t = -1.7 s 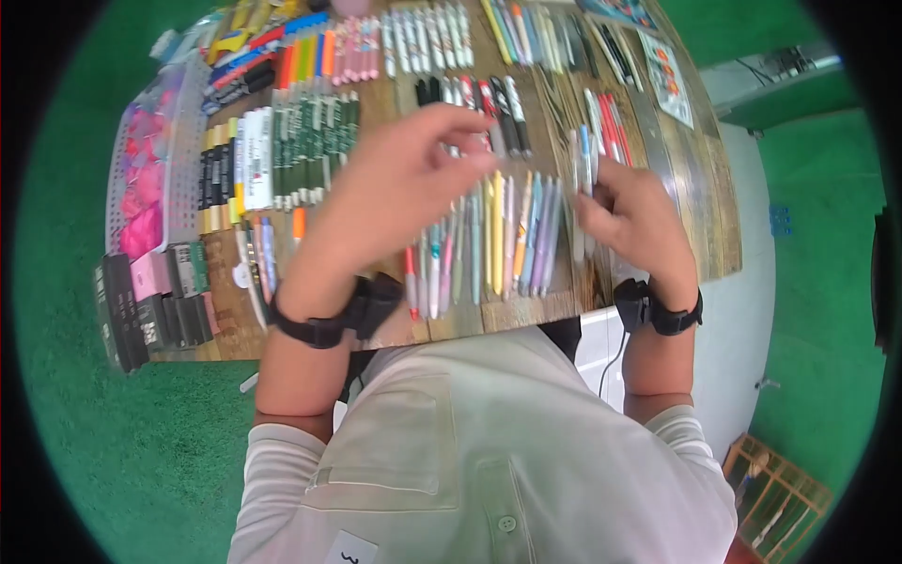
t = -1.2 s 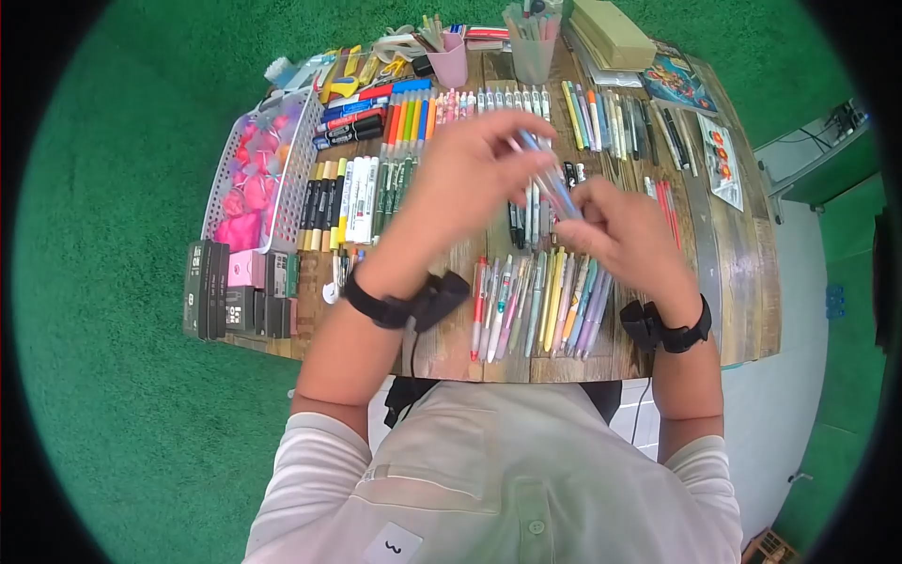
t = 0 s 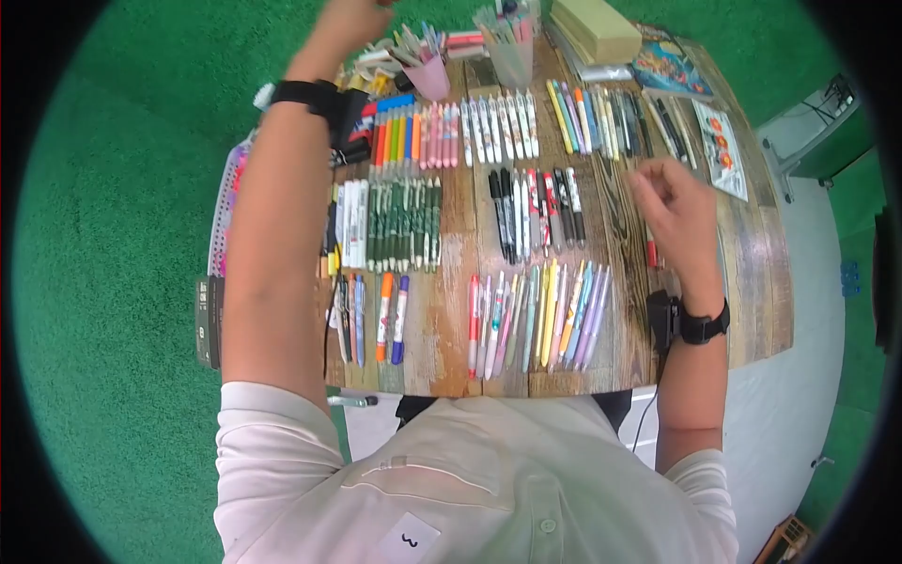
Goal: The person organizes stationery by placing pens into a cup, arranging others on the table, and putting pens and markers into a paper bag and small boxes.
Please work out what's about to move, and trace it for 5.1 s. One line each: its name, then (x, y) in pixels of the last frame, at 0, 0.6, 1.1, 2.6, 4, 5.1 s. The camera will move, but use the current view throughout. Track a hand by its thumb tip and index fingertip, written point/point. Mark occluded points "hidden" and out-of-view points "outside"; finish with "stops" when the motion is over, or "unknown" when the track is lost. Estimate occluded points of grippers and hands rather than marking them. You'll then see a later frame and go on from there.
white pen with teal decoration: (495, 324) (495, 324) (495, 324) (487, 325) (474, 243) (396, 41)
left hand: (387, 10)/outside (452, 248)/(452, 233) (461, 286)/(464, 275) (459, 312)/(450, 300) (484, 259)/(495, 237) (363, 11)/(358, 4)
right hand: (631, 178)/(643, 179) (590, 253)/(593, 242) (542, 278)/(544, 269) (503, 297)/(499, 292) (539, 272)/(538, 265) (603, 210)/(602, 202)

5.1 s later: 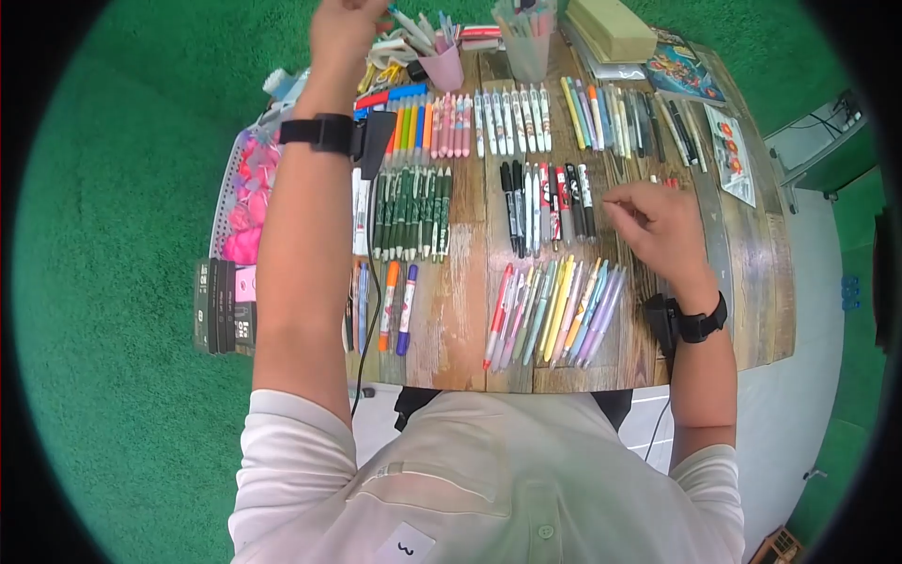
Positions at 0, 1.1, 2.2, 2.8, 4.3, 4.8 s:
left hand: outside (450, 35)/(437, 11) (451, 21)/(441, 16) (454, 16)/(442, 20) (450, 53)/(403, 5) (448, 57)/(403, 21)
right hand: (616, 206)/(615, 198) (612, 211)/(615, 206) (612, 211)/(615, 207) (613, 213)/(616, 208) (618, 207)/(621, 202) (630, 197)/(632, 189)

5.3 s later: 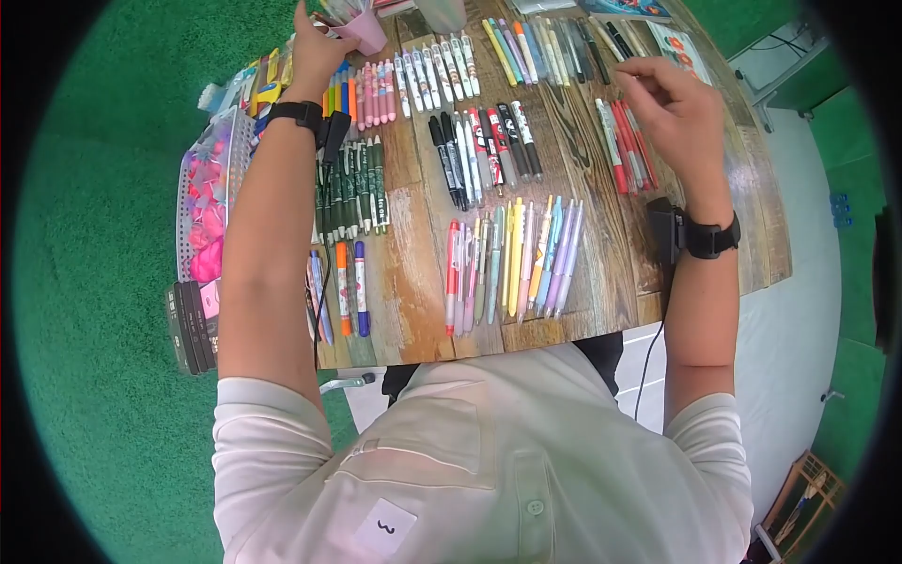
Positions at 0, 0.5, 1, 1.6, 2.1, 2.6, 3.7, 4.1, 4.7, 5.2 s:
orange and white patterned pen: (541, 252) (541, 252) (541, 252) (541, 252) (541, 252) (541, 252) (541, 252) (534, 249) (539, 245) (530, 229)
left hand: (357, 37)/(301, 5) (243, 20)/(232, 6) (328, 155)/(343, 214) (326, 160)/(341, 219) (328, 158)/(344, 214) (329, 156)/(345, 212) (451, 236)/(445, 229) (451, 248)/(446, 235) (449, 240)/(445, 233) (500, 231)/(494, 203)
right hand: (622, 79)/(624, 69) (785, 79)/(781, 74) (750, 65)/(739, 60) (694, 56)/(693, 56) (687, 56)/(686, 54) (677, 55)/(677, 51) (551, 212)/(543, 208) (535, 203)/(532, 204) (550, 199)/(543, 198) (547, 196)/(526, 196)

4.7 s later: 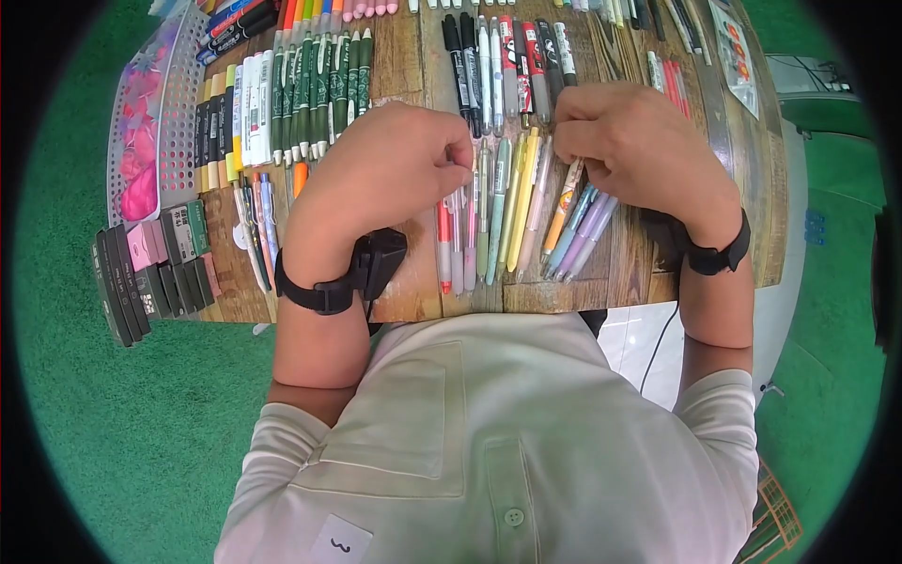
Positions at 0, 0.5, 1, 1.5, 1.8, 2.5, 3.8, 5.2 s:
orange and white patterned pen: (567, 197) (570, 179) (520, 137) (526, 161) (525, 166) (541, 197) (557, 216) (557, 216)
left hand: (457, 173)/(452, 163) (543, 178)/(536, 138) (536, 140)/(533, 112) (542, 154)/(555, 127) (543, 158)/(556, 131) (554, 199)/(556, 157) (474, 172)/(461, 152) (433, 222)/(438, 198)
right hand: (599, 150)/(595, 146) (610, 148)/(589, 142) (635, 120)/(630, 106) (617, 160)/(604, 146) (617, 164)/(609, 152) (629, 202)/(608, 184) (598, 185)/(627, 174) (572, 186)/(552, 145)

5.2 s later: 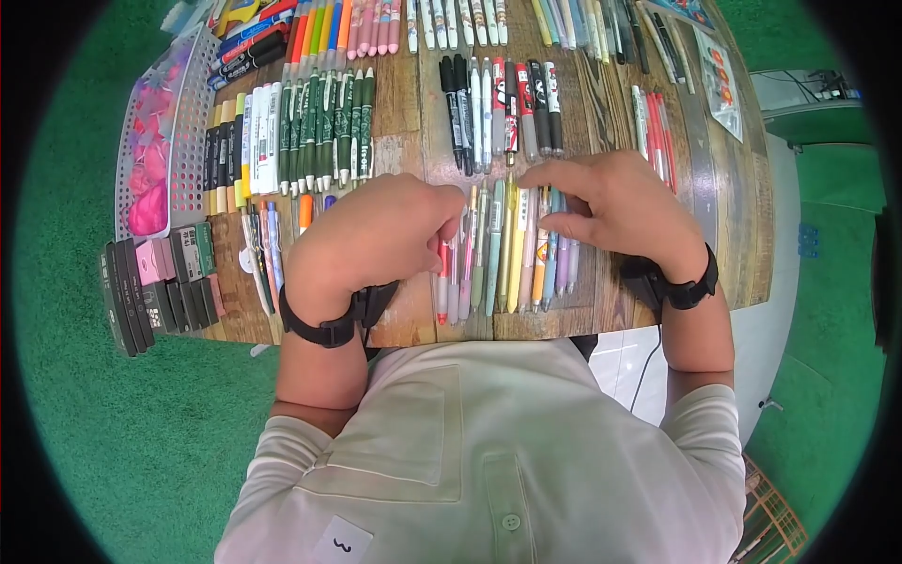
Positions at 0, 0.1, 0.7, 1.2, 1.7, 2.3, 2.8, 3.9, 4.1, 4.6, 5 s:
left hand: (429, 255)/(433, 233) (432, 253)/(437, 234) (444, 246)/(438, 221) (438, 261)/(432, 230) (443, 267)/(436, 241) (448, 269)/(444, 244) (451, 267)/(447, 244) (442, 255)/(445, 246) (440, 255)/(446, 249) (442, 256)/(446, 250) (451, 252)/(451, 244)
right hand: (556, 220)/(538, 183) (557, 223)/(539, 186) (552, 222)/(535, 199) (549, 214)/(530, 196) (553, 215)/(541, 203) (570, 191)/(567, 182) (572, 191)/(573, 187) (559, 175)/(549, 166) stops

